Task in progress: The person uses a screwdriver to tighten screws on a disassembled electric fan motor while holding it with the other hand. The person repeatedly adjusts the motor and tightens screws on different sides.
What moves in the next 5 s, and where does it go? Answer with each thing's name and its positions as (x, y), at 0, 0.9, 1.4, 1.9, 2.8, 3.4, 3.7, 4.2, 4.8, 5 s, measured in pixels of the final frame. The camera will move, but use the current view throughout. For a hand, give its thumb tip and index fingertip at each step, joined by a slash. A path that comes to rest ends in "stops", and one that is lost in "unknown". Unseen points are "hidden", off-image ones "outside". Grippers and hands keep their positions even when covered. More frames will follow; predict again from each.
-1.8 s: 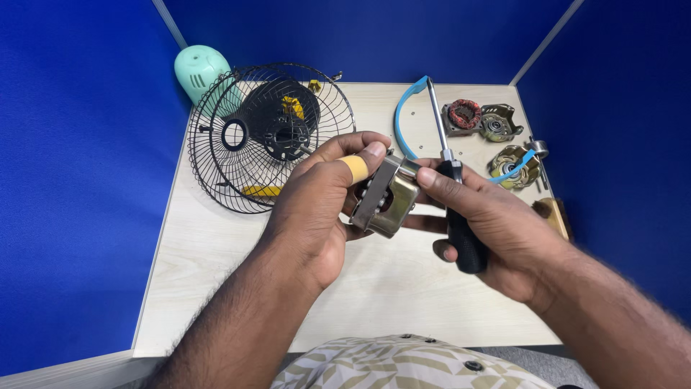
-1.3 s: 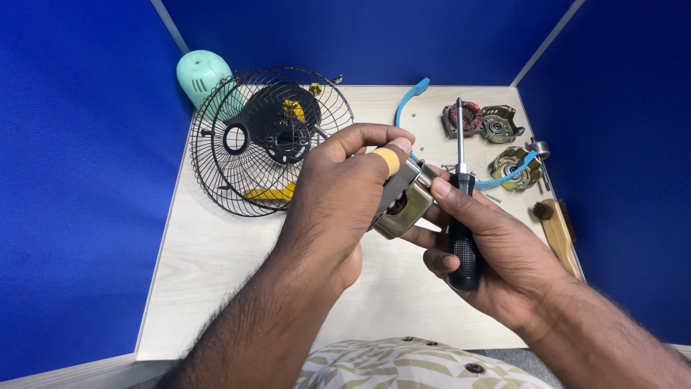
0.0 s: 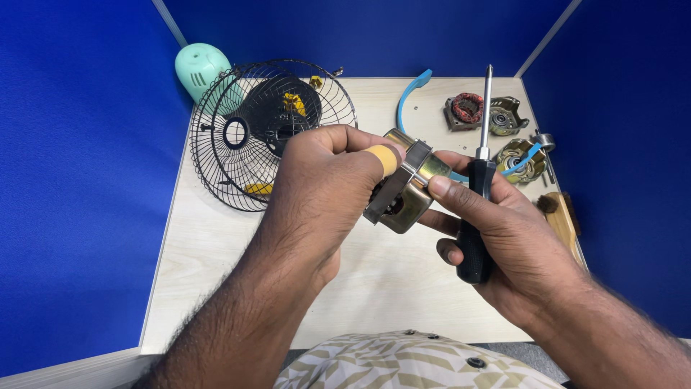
metal fan motor: (404, 185) (402, 184) (409, 162) (414, 144) (422, 148) (414, 139) (412, 137) (387, 137) (334, 156) (333, 159)
black-handled screwdriver: (480, 175) (481, 172) (490, 167) (495, 150) (519, 133) (507, 138) (499, 133) (479, 134) (469, 201) (452, 208)
left hand: (393, 156)/(392, 159) (385, 160)/(385, 169) (436, 173)/(412, 136) (455, 184)/(409, 110) (402, 119)/(406, 123) (455, 187)/(403, 111) (433, 182)/(389, 115) (415, 169)/(367, 118) (366, 168)/(314, 130) (366, 172)/(312, 131)
right hand: (441, 179)/(432, 168) (437, 183)/(436, 166) (450, 166)/(439, 157) (459, 146)/(449, 141) (456, 160)/(471, 127) (453, 146)/(453, 126) (446, 145)/(447, 130) (439, 146)/(441, 137) (495, 240)/(508, 209) (477, 244)/(490, 217)

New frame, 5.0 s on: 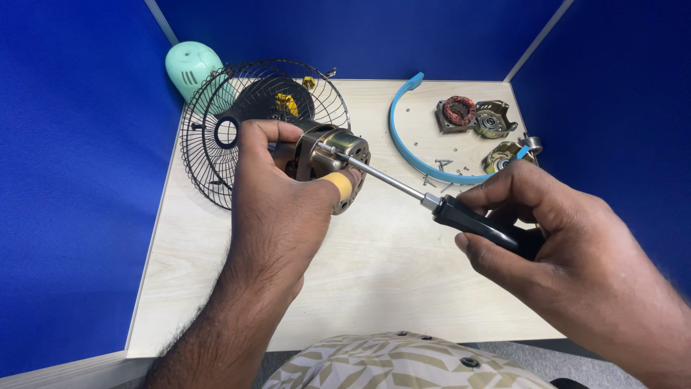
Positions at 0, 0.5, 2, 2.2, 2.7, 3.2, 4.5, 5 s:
metal fan motor: (325, 160) (322, 157) (323, 166) (323, 161) (315, 174) (310, 205) (316, 210) (323, 214)
black-handled screwdriver: (443, 209) (442, 210) (441, 217) (445, 212) (439, 204) (420, 216) (416, 227) (419, 218)
left hand: (358, 174)/(303, 132) (354, 171)/(308, 136) (356, 184)/(316, 147) (356, 182)/(316, 140) (347, 190)/(306, 150) (344, 207)/(295, 181) (341, 218)/(301, 198) (345, 211)/(306, 195)
right hand: (468, 244)/(479, 218) (455, 239)/(461, 214) (465, 257)/(483, 236) (478, 239)/(481, 244) (484, 238)/(488, 224) (469, 245)/(479, 232) (430, 257)/(449, 217) (483, 269)/(485, 222)

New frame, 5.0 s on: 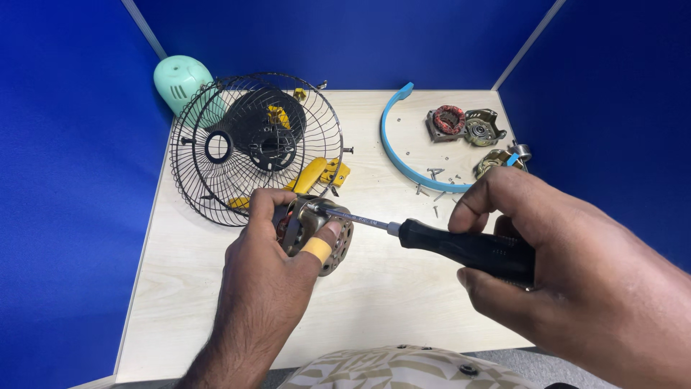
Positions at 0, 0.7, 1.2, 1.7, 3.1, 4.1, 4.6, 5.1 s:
metal fan motor: (315, 231) (328, 240) (340, 236) (351, 239) (336, 244) (337, 249) (338, 251) (348, 253)
black-handled screwdriver: (411, 233) (397, 195) (410, 183) (413, 176) (388, 194) (384, 208) (380, 210) (399, 211)
left hand: (336, 228)/(297, 212) (340, 225)/(305, 212) (347, 216)/(315, 208) (356, 216)/(324, 211) (342, 214)/(306, 216) (342, 224)/(309, 221) (345, 221)/(310, 224) (354, 224)/(315, 227)
right hand: (476, 285)/(477, 237) (483, 198)/(484, 149) (527, 167)/(561, 97) (548, 155)/(575, 80) (490, 187)/(511, 127) (468, 215)/(491, 150) (474, 234)/(459, 179) (474, 226)/(483, 175)

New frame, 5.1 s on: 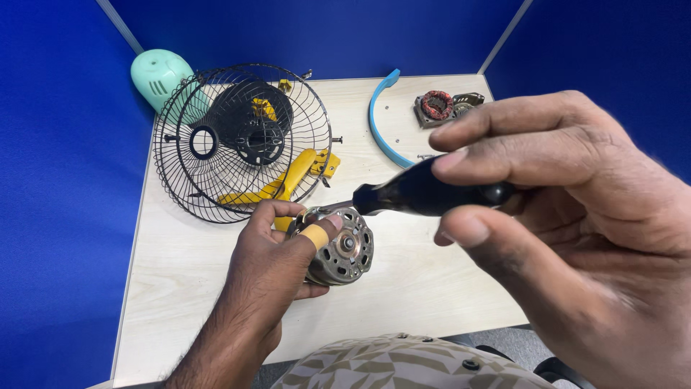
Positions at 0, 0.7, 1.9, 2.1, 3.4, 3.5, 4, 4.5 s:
metal fan motor: (334, 244) (330, 247) (328, 250) (328, 251) (330, 249) (325, 244) (298, 221) (276, 224)
black-handled screwdriver: (375, 198) (371, 197) (366, 194) (364, 195) (372, 191) (377, 185) (377, 171) (378, 204)
left hand: (338, 215)/(300, 220) (334, 223)/(301, 222) (336, 217)/(299, 227) (332, 222)/(297, 229) (332, 227)/(301, 227) (336, 221)/(303, 218) (308, 205)/(275, 195) (296, 217)/(255, 202)
right hand: (452, 210)/(459, 155) (465, 196)/(507, 131) (464, 187)/(488, 143) (456, 196)/(480, 149) (451, 171)/(505, 116) (465, 163)/(513, 111) (470, 183)/(491, 131) (437, 242)/(441, 195)

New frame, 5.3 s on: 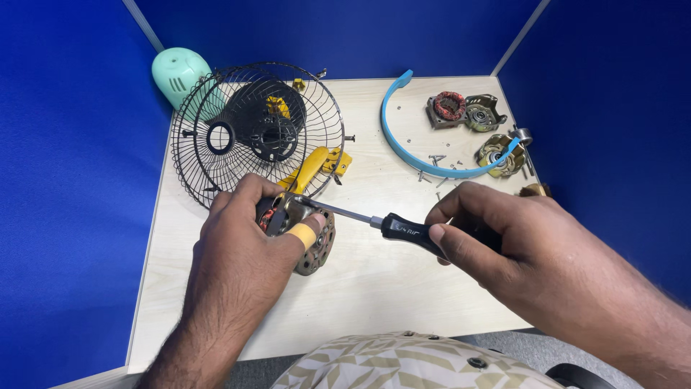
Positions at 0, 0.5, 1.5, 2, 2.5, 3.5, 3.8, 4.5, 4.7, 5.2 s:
metal fan motor: (298, 231) (302, 236) stops
black-handled screwdriver: (395, 227) (399, 227) (405, 230) (407, 232) (410, 231) (406, 225) (405, 232) (409, 230) (407, 231) (402, 230)
left hand: (318, 226)/(278, 212) (324, 230)/(282, 214) (333, 234)/(287, 216) stops
right hand: (443, 249)/(452, 247) (445, 255)/(451, 246) (439, 260)/(450, 251) (437, 252)/(449, 253) (436, 244)/(450, 251) (438, 241)/(452, 246) (432, 268)/(453, 242) (437, 243)/(454, 254) (427, 261)/(449, 244) (425, 260)/(446, 243)

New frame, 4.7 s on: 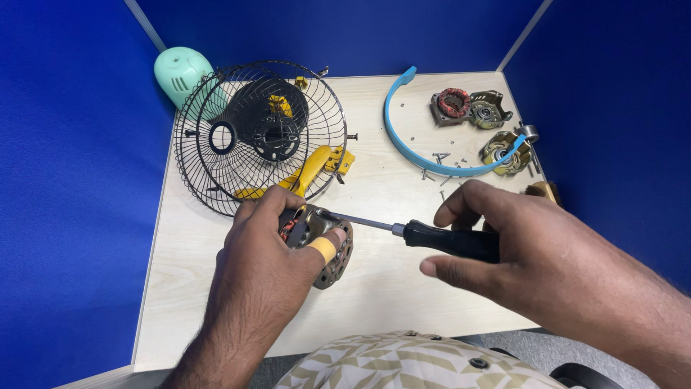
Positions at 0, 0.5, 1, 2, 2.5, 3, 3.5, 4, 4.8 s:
right hand: (435, 264)/(458, 247) (434, 263)/(454, 245) (433, 259)/(457, 253) (435, 258)/(454, 249) (434, 258)/(452, 252) (441, 253)/(451, 249) (441, 253)/(449, 249) (436, 253)/(449, 250) (435, 250)/(447, 255)

